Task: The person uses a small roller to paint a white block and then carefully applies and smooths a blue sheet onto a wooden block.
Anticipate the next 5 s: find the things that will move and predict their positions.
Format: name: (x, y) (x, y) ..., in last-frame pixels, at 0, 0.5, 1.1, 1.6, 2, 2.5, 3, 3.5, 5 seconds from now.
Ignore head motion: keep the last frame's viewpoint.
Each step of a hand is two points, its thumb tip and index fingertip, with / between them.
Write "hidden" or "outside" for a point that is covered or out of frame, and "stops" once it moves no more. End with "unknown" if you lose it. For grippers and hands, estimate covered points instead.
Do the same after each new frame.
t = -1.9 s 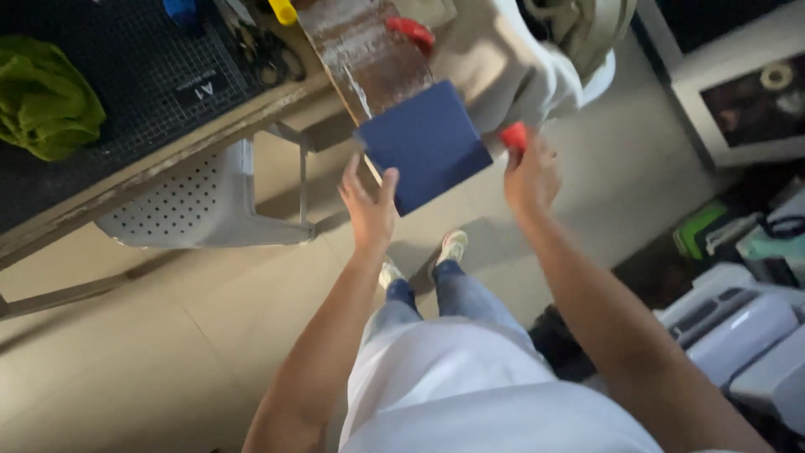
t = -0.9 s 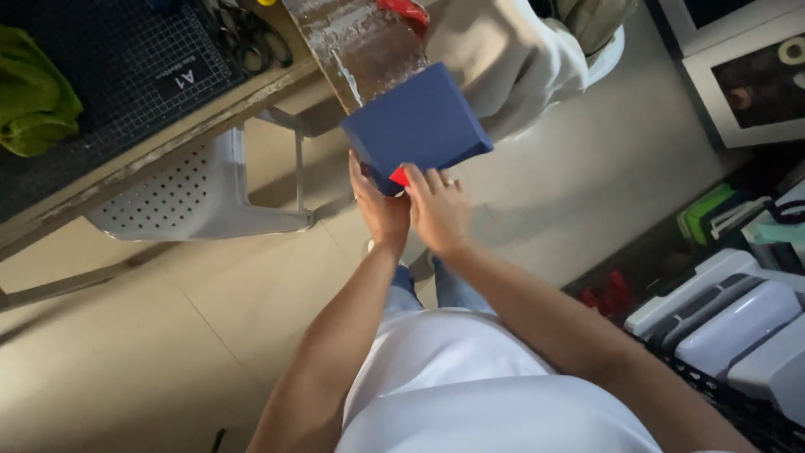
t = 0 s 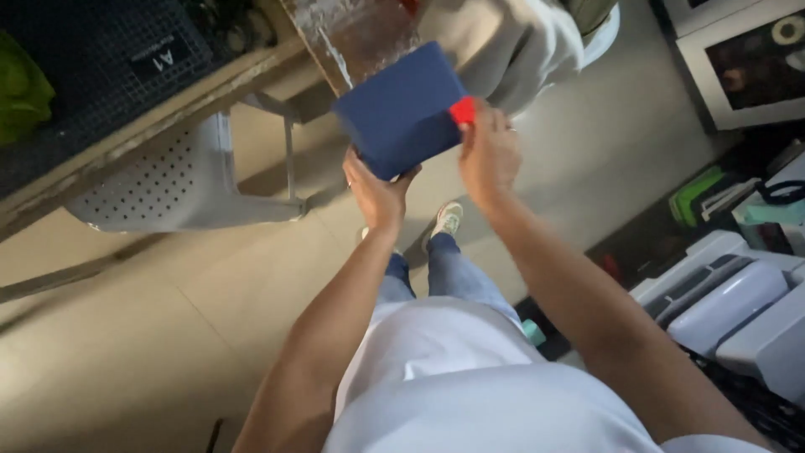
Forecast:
red plastic squeegee: (464, 112) (433, 130) (477, 113) (452, 108) (452, 115) (422, 71) (397, 76) (400, 135) (367, 133)
left hand: (417, 170)/(356, 144) (418, 171)/(357, 144) (441, 164)/(403, 118) (442, 148)/(438, 126) (439, 148)/(437, 125) (437, 152)/(434, 128) (425, 156)/(365, 119) (433, 155)/(362, 134) (418, 168)/(362, 146)
right hand: (466, 126)/(474, 102) (433, 152)/(434, 139) (468, 112)/(480, 89) (467, 108)/(454, 99) (473, 119)/(455, 111) (441, 71)/(427, 64) (422, 75)/(402, 67) (417, 134)/(401, 131) (385, 128)/(370, 126)

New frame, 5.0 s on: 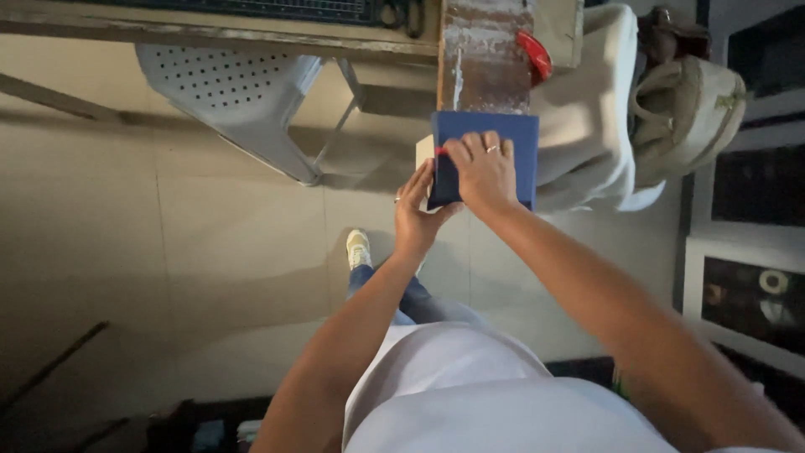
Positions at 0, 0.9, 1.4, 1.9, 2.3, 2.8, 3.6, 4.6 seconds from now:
red plastic squeegee: (441, 152) (434, 182) (438, 193) (448, 147) (447, 151) (461, 143) (456, 134) (522, 167)
left hand: (462, 206)/(431, 160) (449, 207)/(427, 160) (450, 203)/(429, 159) (450, 203)/(429, 158) (449, 203)/(429, 159) (450, 203)/(429, 156) (438, 206)/(426, 161) (448, 199)/(428, 160)
right hand: (458, 158)/(448, 149) (446, 185)/(441, 175) (454, 196)/(444, 188) (458, 150)/(458, 147) (459, 154)/(457, 149) (465, 154)/(474, 145) (459, 150)/(467, 145) (517, 179)/(530, 178)

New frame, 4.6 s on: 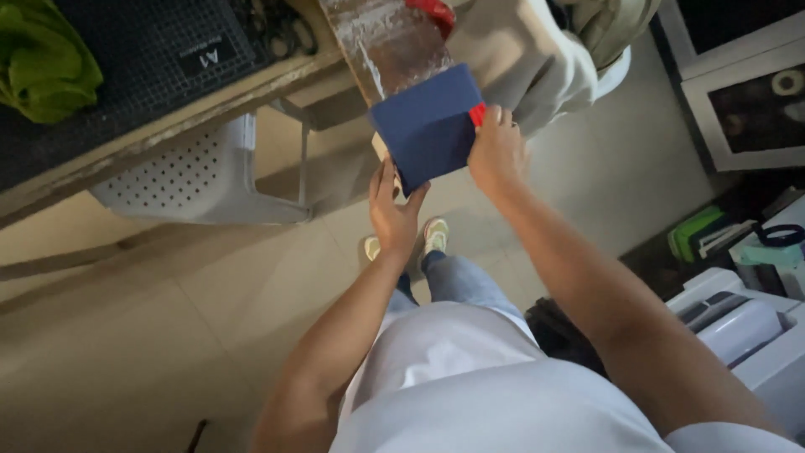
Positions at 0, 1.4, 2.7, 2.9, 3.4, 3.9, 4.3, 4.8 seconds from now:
red plastic squeegee: (478, 116) (518, 140) (420, 179) (475, 148) (424, 167) (409, 176) (418, 164) (410, 174)
left hand: (424, 183)/(388, 156) (447, 180)/(420, 145) (420, 186)/(385, 149) (421, 187)/(379, 150) (421, 189)/(380, 149) (413, 196)/(382, 151) (395, 193)/(363, 142) (390, 198)/(358, 146)
right hand: (479, 130)/(490, 122) (515, 150)/(531, 135) (416, 190)/(419, 153) (471, 159)/(482, 126) (424, 186)/(435, 151) (449, 162)/(455, 136) (427, 164)/(421, 161) (420, 167)/(415, 168)

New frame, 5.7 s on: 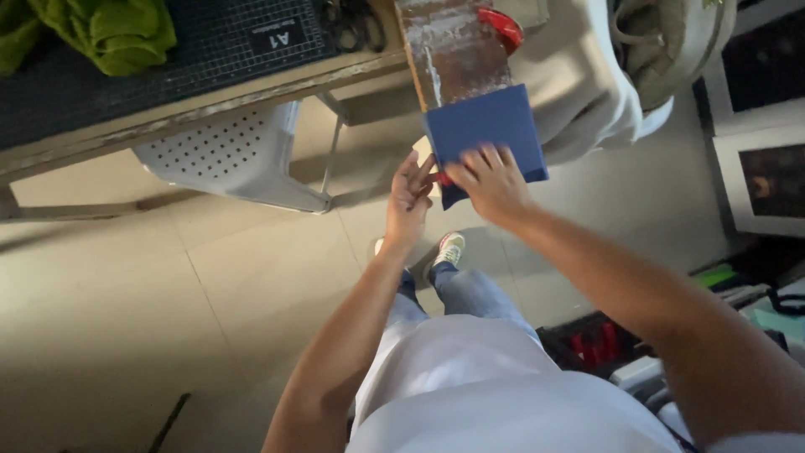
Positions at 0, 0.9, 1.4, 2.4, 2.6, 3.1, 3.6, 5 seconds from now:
red plastic squeegee: (440, 179) (493, 175) (449, 127) (506, 147) (474, 163) (552, 157) (564, 177) (575, 172)
left hand: (427, 201)/(412, 153) (426, 196)/(415, 153) (425, 208)/(418, 155) (430, 205)/(422, 150) (429, 205)/(424, 148) (436, 205)/(438, 150) (487, 186)/(491, 152) (484, 192)/(466, 150)
right hand: (454, 175)/(451, 171) (504, 181)/(493, 174) (451, 136)/(459, 112) (504, 158)/(522, 141) (482, 181)/(483, 156) (549, 176)/(567, 158) (556, 182)/(579, 169) (568, 181)/(591, 170)

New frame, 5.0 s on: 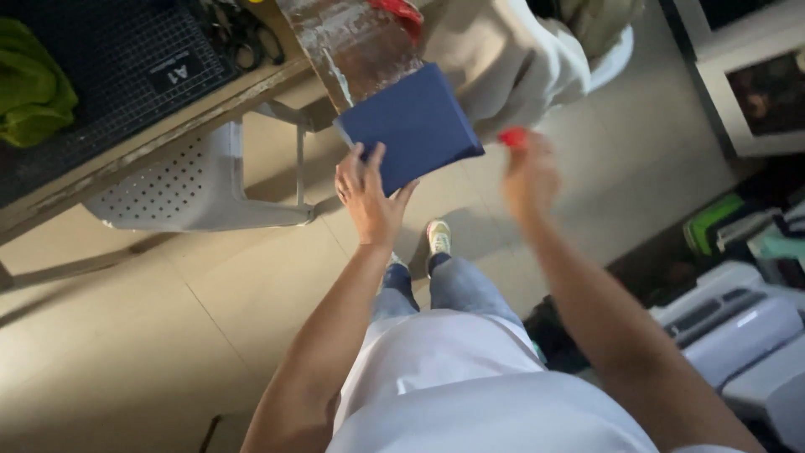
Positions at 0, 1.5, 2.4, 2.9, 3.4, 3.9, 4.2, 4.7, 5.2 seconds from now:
red plastic squeegee: (513, 138) (432, 109) (382, 101) (351, 121) (420, 99) (400, 97) (361, 119) (420, 90) (460, 80)
left hand: (417, 181)/(381, 145) (424, 169)/(396, 134) (416, 179)/(349, 156) (418, 178)/(348, 158) (419, 182)/(353, 154) (397, 199)/(355, 155) (386, 203)/(354, 151) (373, 209)/(354, 152) (367, 205)/(353, 148)
right hand: (508, 149)/(530, 133) (446, 105)/(434, 102) (393, 98)/(378, 88) (362, 117)/(346, 111) (422, 106)/(423, 77) (402, 110)/(411, 84) (368, 133)/(369, 98) (425, 106)/(440, 85) (462, 92)/(469, 61)

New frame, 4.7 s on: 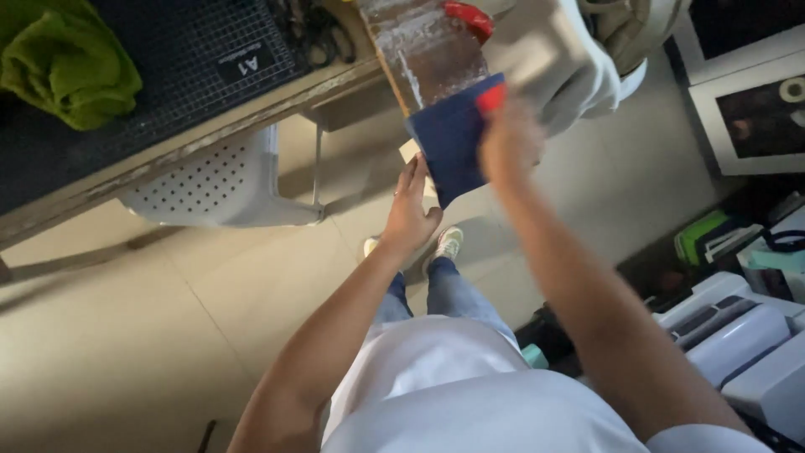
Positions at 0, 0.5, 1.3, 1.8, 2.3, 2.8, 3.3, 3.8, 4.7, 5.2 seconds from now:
red plastic squeegee: (491, 98) (529, 92) (451, 183) (519, 100) (463, 106) (435, 153) (523, 137) (578, 126) (440, 48) (440, 48)
left hand: (435, 211)/(421, 154) (430, 206)/(422, 150) (422, 204)/(418, 159) (421, 199)/(419, 164) (423, 206)/(418, 166) (416, 177)/(417, 163) (418, 175)/(416, 167) (428, 170)/(419, 159) (506, 190)/(491, 144) (504, 177)/(472, 138)
right hand: (492, 114)/(511, 95) (528, 103)/(541, 75) (452, 179)/(453, 176) (521, 115)/(532, 85) (463, 124)/(484, 105) (444, 170)/(445, 135) (520, 149)/(540, 122) (575, 136)/(599, 109) (525, 100)/(507, 100) (511, 95)/(496, 114)

